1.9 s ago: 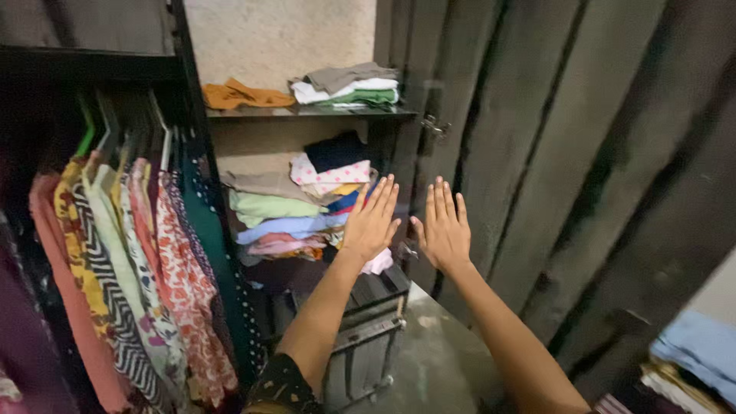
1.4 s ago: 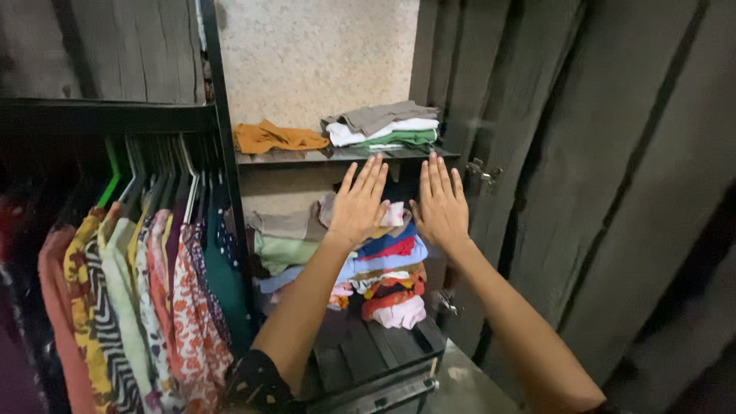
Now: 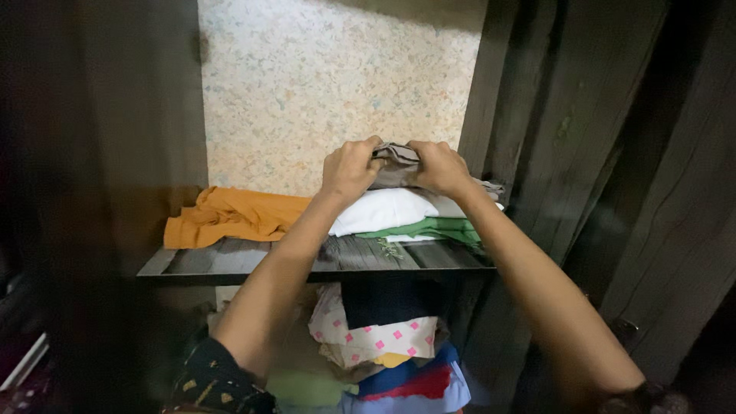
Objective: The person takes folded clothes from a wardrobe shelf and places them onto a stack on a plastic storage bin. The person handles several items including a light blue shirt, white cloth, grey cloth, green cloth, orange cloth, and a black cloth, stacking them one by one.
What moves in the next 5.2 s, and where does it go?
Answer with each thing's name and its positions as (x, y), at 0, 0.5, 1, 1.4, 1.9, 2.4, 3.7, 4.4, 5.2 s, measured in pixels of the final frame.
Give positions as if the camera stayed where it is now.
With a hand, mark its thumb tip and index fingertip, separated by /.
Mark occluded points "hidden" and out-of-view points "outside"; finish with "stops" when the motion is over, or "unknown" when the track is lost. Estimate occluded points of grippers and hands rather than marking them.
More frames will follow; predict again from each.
grey folded cloth: (396, 169) (421, 146) (498, 144) (558, 242) outside hidden hidden hidden hidden
left hand: (384, 163)/(380, 146) (362, 171)/(363, 165) (412, 135)/(408, 119) (457, 173)/(443, 161) outside/(692, 408) unknown
right hand: (409, 181)/(410, 157) (465, 132)/(456, 100) (576, 133)/(565, 88) (692, 202)/(672, 156) unknown

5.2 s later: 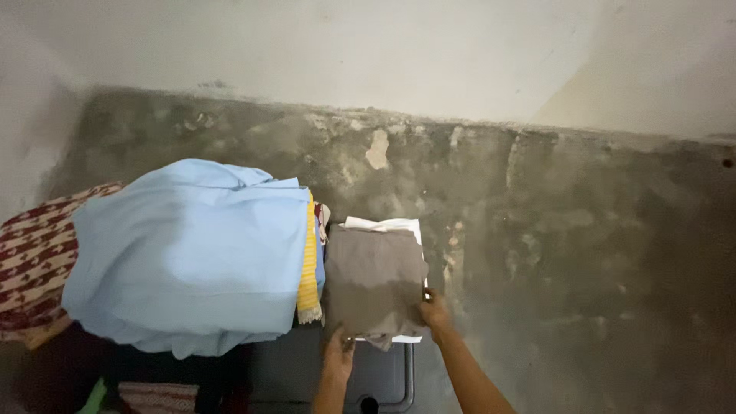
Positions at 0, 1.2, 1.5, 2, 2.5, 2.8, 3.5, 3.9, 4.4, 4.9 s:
grey folded cloth: (375, 282) (365, 299) (365, 299) (365, 299) (365, 299) (365, 299) (365, 299) (365, 299) hidden hidden
left hand: (343, 323)/(340, 329) (370, 324)/(357, 280) (368, 383)/(358, 329) outside outside unknown
right hand: (418, 305)/(424, 291) (399, 323)/(428, 285) (395, 376)/(434, 331) outside outside outside unknown

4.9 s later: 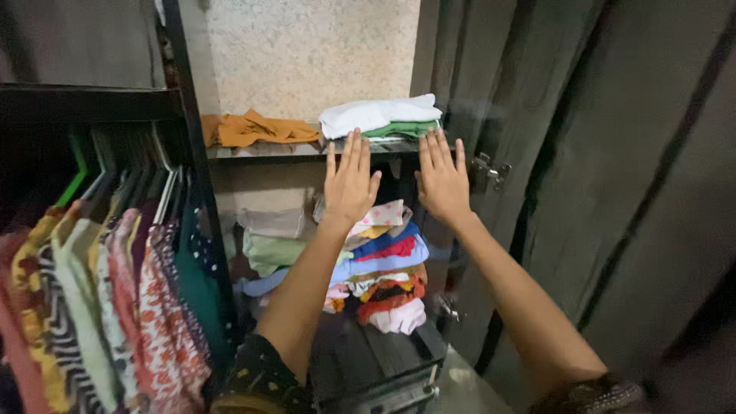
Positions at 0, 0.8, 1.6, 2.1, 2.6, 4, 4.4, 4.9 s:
white folded cloth: (377, 114) (373, 132) (365, 131) (386, 131) (437, 185) outside outside outside
left hand: (379, 173)/(364, 139) (365, 143)/(360, 126) (331, 141)/(336, 123) (347, 120)/(357, 108) (398, 159)/(408, 146) outside outside outside
right hand: (420, 175)/(426, 137) (389, 128)/(383, 124) (386, 132)/(378, 121) (413, 118)/(409, 109) (479, 159)/(471, 150) outside outside outside

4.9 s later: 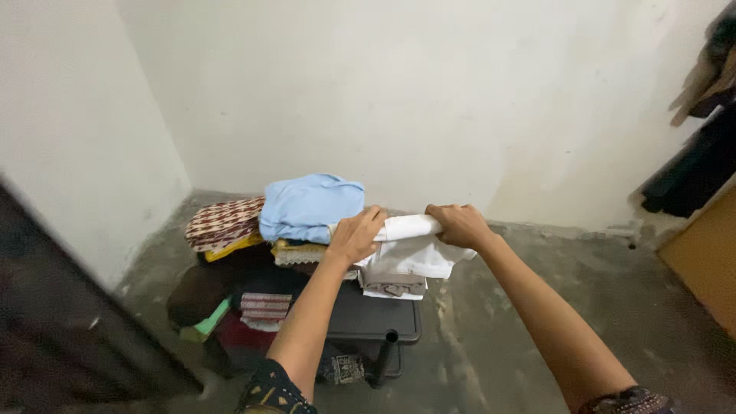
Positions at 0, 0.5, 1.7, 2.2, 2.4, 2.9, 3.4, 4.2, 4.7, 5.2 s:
white folded cloth: (408, 243) (418, 236) (405, 281) (409, 267) stops
left hand: (376, 240)/(384, 216) (394, 262)/(396, 236) (393, 323)/(375, 309) (396, 286)/(387, 266) (404, 260)/(395, 239) (428, 240)/(425, 213) (435, 241)/(429, 210) (436, 284)/(424, 242) (372, 304)/(359, 257) (166, 365)/(127, 311)
right hand: (441, 234)/(430, 220) (438, 229)/(424, 225) (388, 304)/(380, 286) (400, 279)/(401, 255) (410, 259)/(414, 234) (428, 239)/(433, 210) (453, 240)/(439, 205) (458, 273)/(426, 231) (389, 298)/(355, 257) (187, 359)/(132, 306)

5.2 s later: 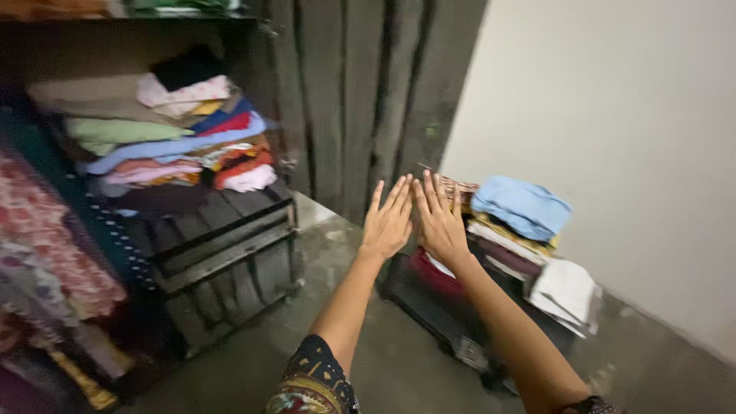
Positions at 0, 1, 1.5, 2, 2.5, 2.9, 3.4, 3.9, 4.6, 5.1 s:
green folded cloth: (184, 6) (184, 6) (184, 6) (184, 6) (184, 6) (211, 15) (214, 19) (219, 19) (218, 17) (211, 25)
left hand: (409, 221)/(410, 187) (269, 137)/(260, 105) (236, 72)/(222, 39) (215, 46)/(202, 17) (231, 55)/(219, 26) (240, 65)/(239, 38) (234, 48)/(231, 25) (239, 62)/(238, 30) (231, 22)/(234, 13) (236, 28)/(241, 14)
right hand: (421, 221)/(420, 182) (281, 132)/(279, 98) (255, 72)/(247, 37) (243, 46)/(242, 9) (260, 56)/(243, 30) (258, 47)/(246, 37) (248, 60)/(237, 22) (261, 48)/(256, 40) (256, 22)/(254, 17) (267, 24)/(263, 19)

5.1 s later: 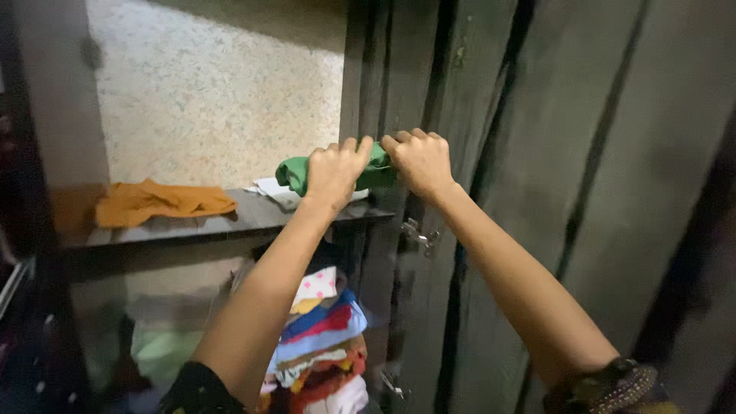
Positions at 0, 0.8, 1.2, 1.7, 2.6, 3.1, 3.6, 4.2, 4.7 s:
green folded cloth: (351, 170) hidden hidden hidden hidden hidden outside outside outside
left hand: (348, 165)/(361, 145) (401, 234)/(425, 201) (476, 291)/(505, 256) outside outside outside outside outside outside
right hand: (397, 157)/(393, 149) (489, 225)/(479, 214) (580, 305)/(571, 282) outside unknown

